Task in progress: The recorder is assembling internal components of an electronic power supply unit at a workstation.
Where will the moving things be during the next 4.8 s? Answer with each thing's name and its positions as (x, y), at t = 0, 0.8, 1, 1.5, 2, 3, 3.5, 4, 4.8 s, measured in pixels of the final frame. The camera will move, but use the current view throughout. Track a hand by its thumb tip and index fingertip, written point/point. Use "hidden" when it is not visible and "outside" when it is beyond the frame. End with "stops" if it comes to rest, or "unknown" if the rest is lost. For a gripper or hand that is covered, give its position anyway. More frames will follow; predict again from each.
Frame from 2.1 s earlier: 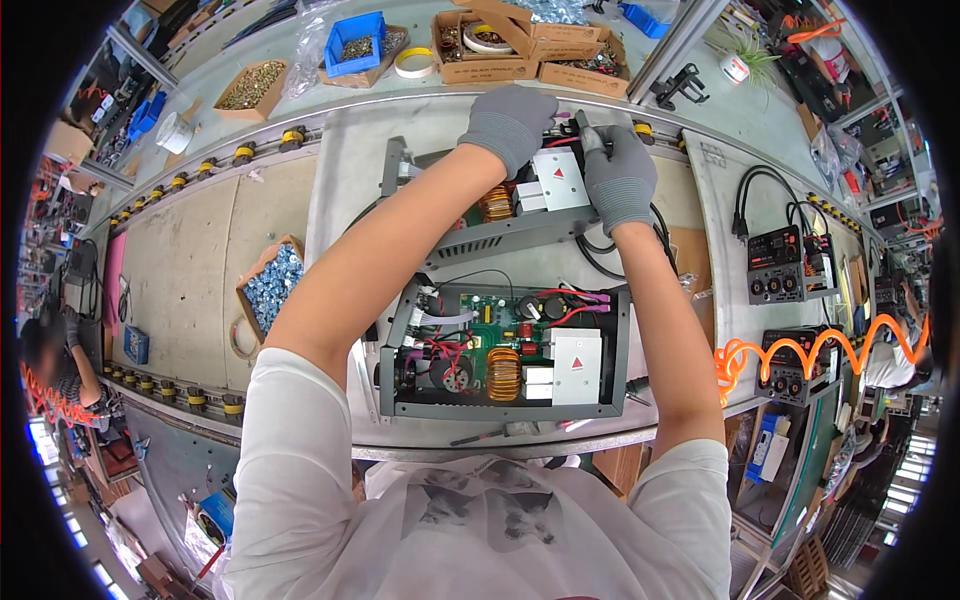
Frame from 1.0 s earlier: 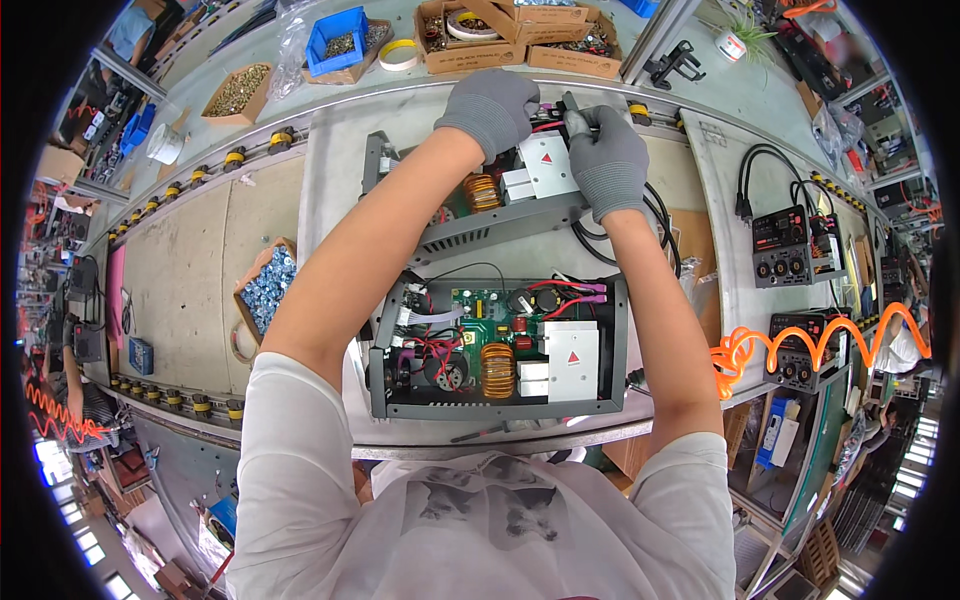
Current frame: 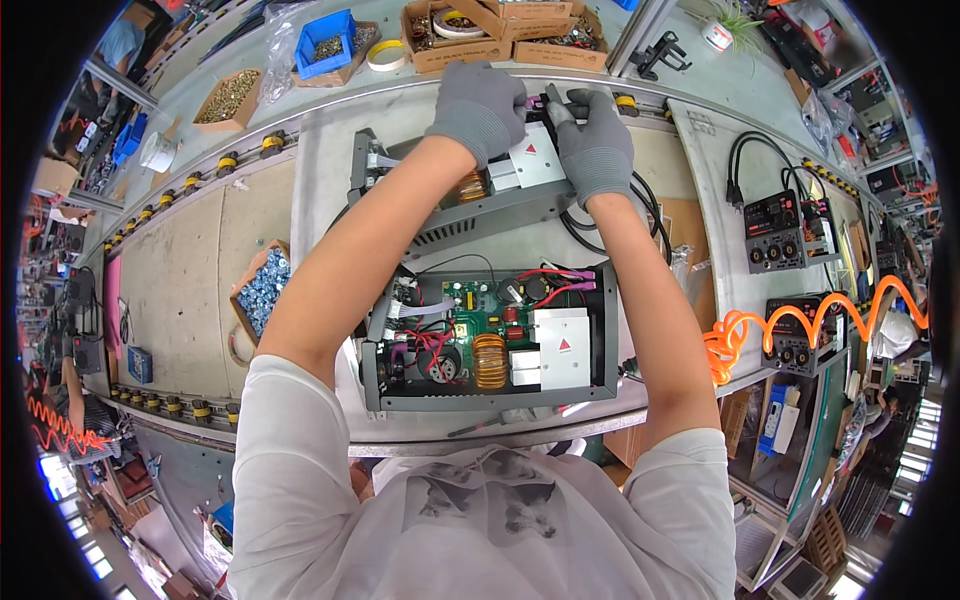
open gray power supply unit: (471, 183) (467, 180) (471, 178) (457, 209) (448, 214) (452, 217) stops
white ribbon cable: (386, 160) (386, 160) (386, 160) (386, 160) (403, 135) (413, 173) (413, 173) (390, 173) (405, 177)
red wires with purple connectors: (533, 105) (533, 105) (526, 114) (516, 147) stops
left hand: (520, 107)/(518, 103) (525, 108)/(524, 103) (521, 97)/(517, 89) (388, 162)/(413, 134) (370, 123)/(381, 128) (385, 126)/(389, 128) (388, 131)/(394, 131) (386, 131)/(386, 124) (395, 143)/(393, 137)
right hand: (557, 104)/(574, 104) (549, 120)/(569, 115) (556, 122)/(576, 118) (493, 156)/(500, 135) (435, 115)/(453, 110) (422, 165)/(422, 155) (421, 179)/(422, 166) (391, 187)/(394, 175) (428, 150)/(424, 143)

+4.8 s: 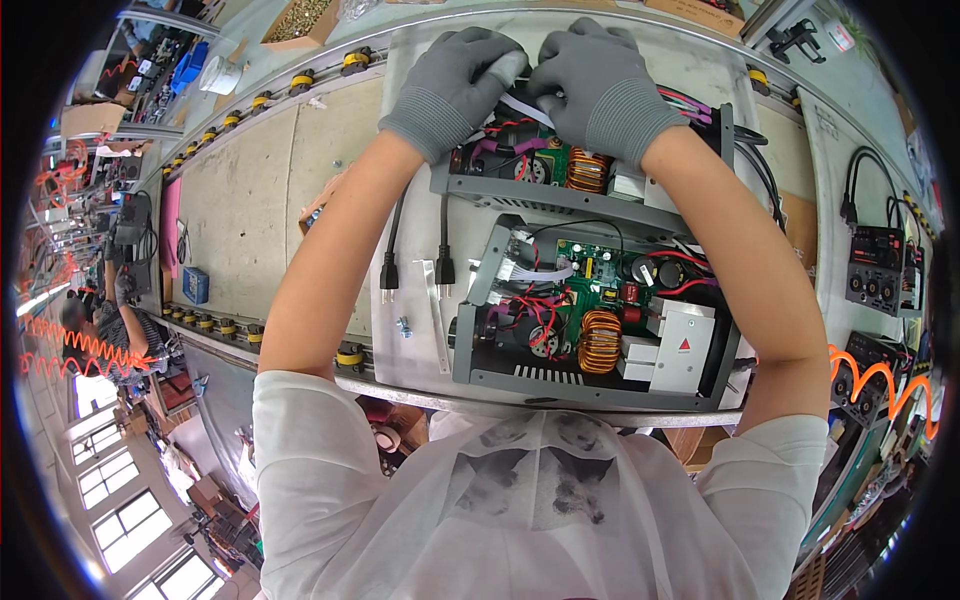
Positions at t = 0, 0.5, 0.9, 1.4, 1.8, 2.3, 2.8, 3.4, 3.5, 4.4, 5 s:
white ribbon cable: (528, 109) (525, 112) (460, 34) (465, 36) (469, 32) (474, 30) (491, 29) (495, 29) (505, 29) (500, 26) (465, 38)
left hand: (516, 67)/(510, 60) (497, 93)/(500, 83) (491, 72)/(497, 62) (495, 70)/(500, 60) (496, 69)/(500, 55) (500, 69)/(505, 55) (515, 69)/(514, 54) (519, 69)/(518, 57) (520, 69)/(518, 56) (515, 60)/(519, 49) (488, 47)/(498, 43)
right hand: (555, 82)/(550, 73) (531, 109)/(518, 96) (527, 131)/(510, 129) (535, 130)/(532, 115) (531, 134)/(534, 121) (533, 133)/(537, 121) (536, 134)/(541, 127) (534, 140)/(540, 127) (546, 135)/(548, 127) (537, 118)/(537, 105) (549, 105)/(548, 96)

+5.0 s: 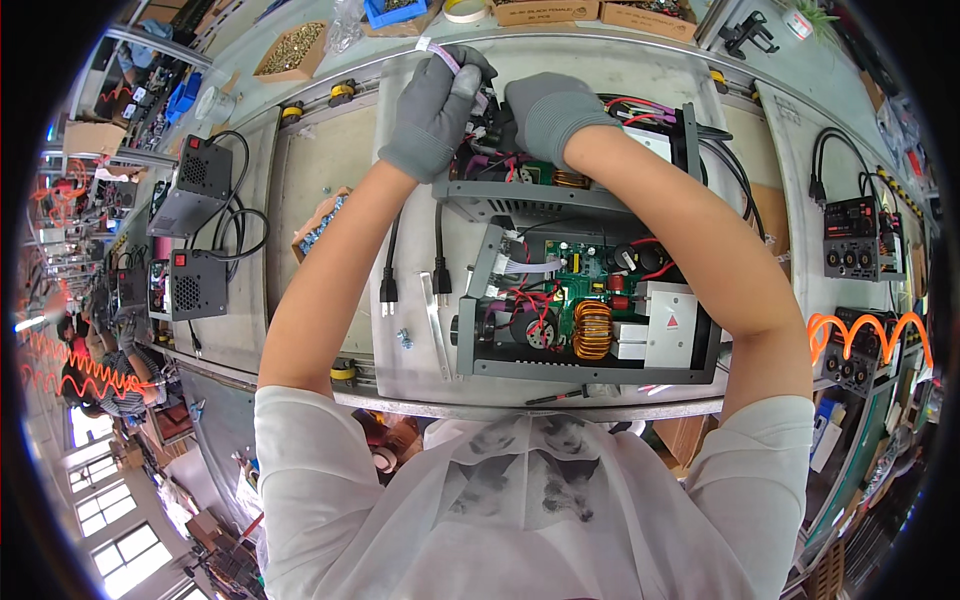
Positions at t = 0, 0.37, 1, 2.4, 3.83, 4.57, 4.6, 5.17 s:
white ribbon cable: (451, 63) (439, 79) (440, 75) (450, 84) (462, 68) (459, 68) stops
thin red and black wire lead: (511, 169) (511, 169) (511, 160) (503, 127) (511, 165) (510, 163) (508, 164) (500, 158)
left hand: (471, 71)/(479, 68) (447, 70)/(461, 67) (453, 71)/(470, 69) (490, 95)/(492, 81) (481, 81)/(504, 61) (482, 85)/(504, 74) stops
right hand: (527, 121)/(525, 114) (532, 104)/(533, 96) (513, 141)/(519, 141) (499, 101)/(516, 117) (509, 146)/(515, 137) (498, 144)/(502, 134) (494, 147)/(502, 135) (480, 138)/(486, 136)

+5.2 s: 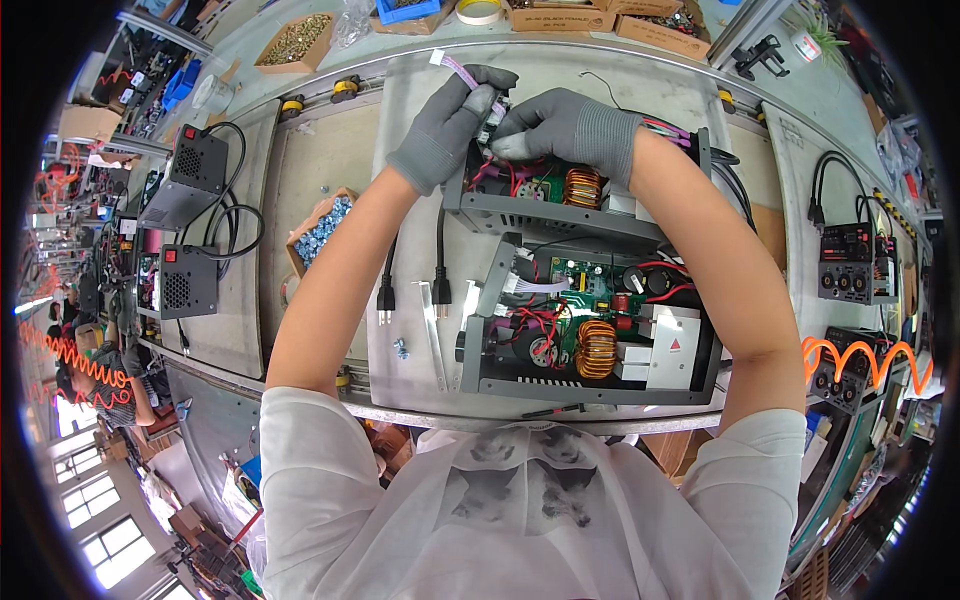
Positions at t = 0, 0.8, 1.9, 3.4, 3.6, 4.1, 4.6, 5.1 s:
white ribbon cable: (465, 76) (487, 75) (468, 74) (506, 74) (514, 87) (533, 115) (522, 130) (523, 131)
thin red and black wire lead: (509, 171) (520, 149) (513, 163) (518, 147) stops
left hand: (487, 90)/(511, 83) (507, 106)/(512, 89) (495, 97)/(509, 84) (508, 101)/(508, 90) (518, 110)/(513, 91) (512, 111)/(507, 104) (505, 112)/(502, 108) (504, 113)/(503, 107)
right hand: (488, 148)/(492, 145) (513, 119)/(520, 86) (524, 114)/(538, 110) (493, 48)/(491, 40) (552, 72)/(544, 59) (556, 115)/(546, 109) (552, 121)/(539, 130) (550, 129)/(536, 127)

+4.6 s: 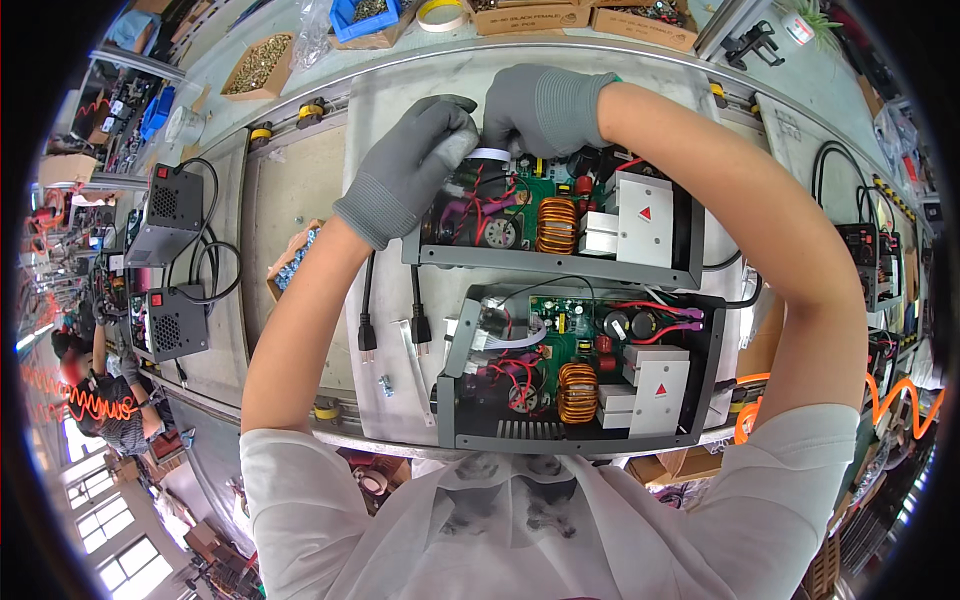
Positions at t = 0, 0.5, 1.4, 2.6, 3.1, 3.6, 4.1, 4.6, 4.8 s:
thin black wire with white connector: hidden hidden hidden (534, 60) (467, 101) (477, 119) stops
left hand: (465, 140)/(463, 133) (463, 141)/(463, 132) (462, 141)/(464, 131) (457, 118)/(470, 106) (449, 118)/(449, 100) (451, 122)/(443, 98) (445, 116)/(452, 93) stops
right hand: (522, 138)/(509, 149) (519, 148)/(505, 147) (503, 135)/(496, 123) (525, 66)/(535, 88) (486, 106)/(473, 102) (492, 118)/(495, 109) (491, 124)/(497, 125) (491, 122)/(495, 118) (483, 129)/(498, 124)

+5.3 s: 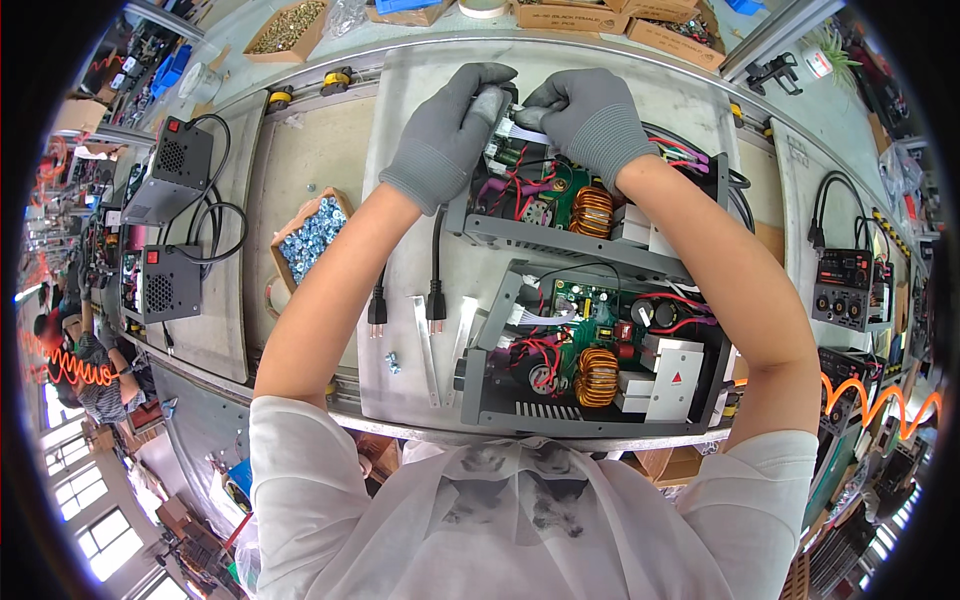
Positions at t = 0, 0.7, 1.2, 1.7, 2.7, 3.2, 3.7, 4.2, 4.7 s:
open gray power supply unit: (591, 202) (591, 207) (580, 195) (578, 192) (585, 196) (582, 198) (582, 198) (581, 198) (563, 204)
thin black wire with white connector: (518, 106) (527, 112) (534, 117) (534, 117) (534, 117) (534, 117) (534, 117) (534, 117) hidden
left hand: (495, 93)/(504, 77) (518, 129)/(516, 94) (515, 132)/(517, 100) (517, 128)/(523, 99) (496, 97)/(519, 96) (494, 96)/(519, 95) (495, 96)/(522, 94) (496, 93)/(525, 95) (426, 165)/(418, 149)
right hand: (522, 116)/(534, 109) (537, 148)/(531, 136) (559, 214)/(537, 216) (500, 220)/(531, 223) (554, 177)/(559, 159) (525, 155)/(539, 157) (511, 157)/(529, 174) (504, 159)/(508, 181) (538, 148)/(546, 134)

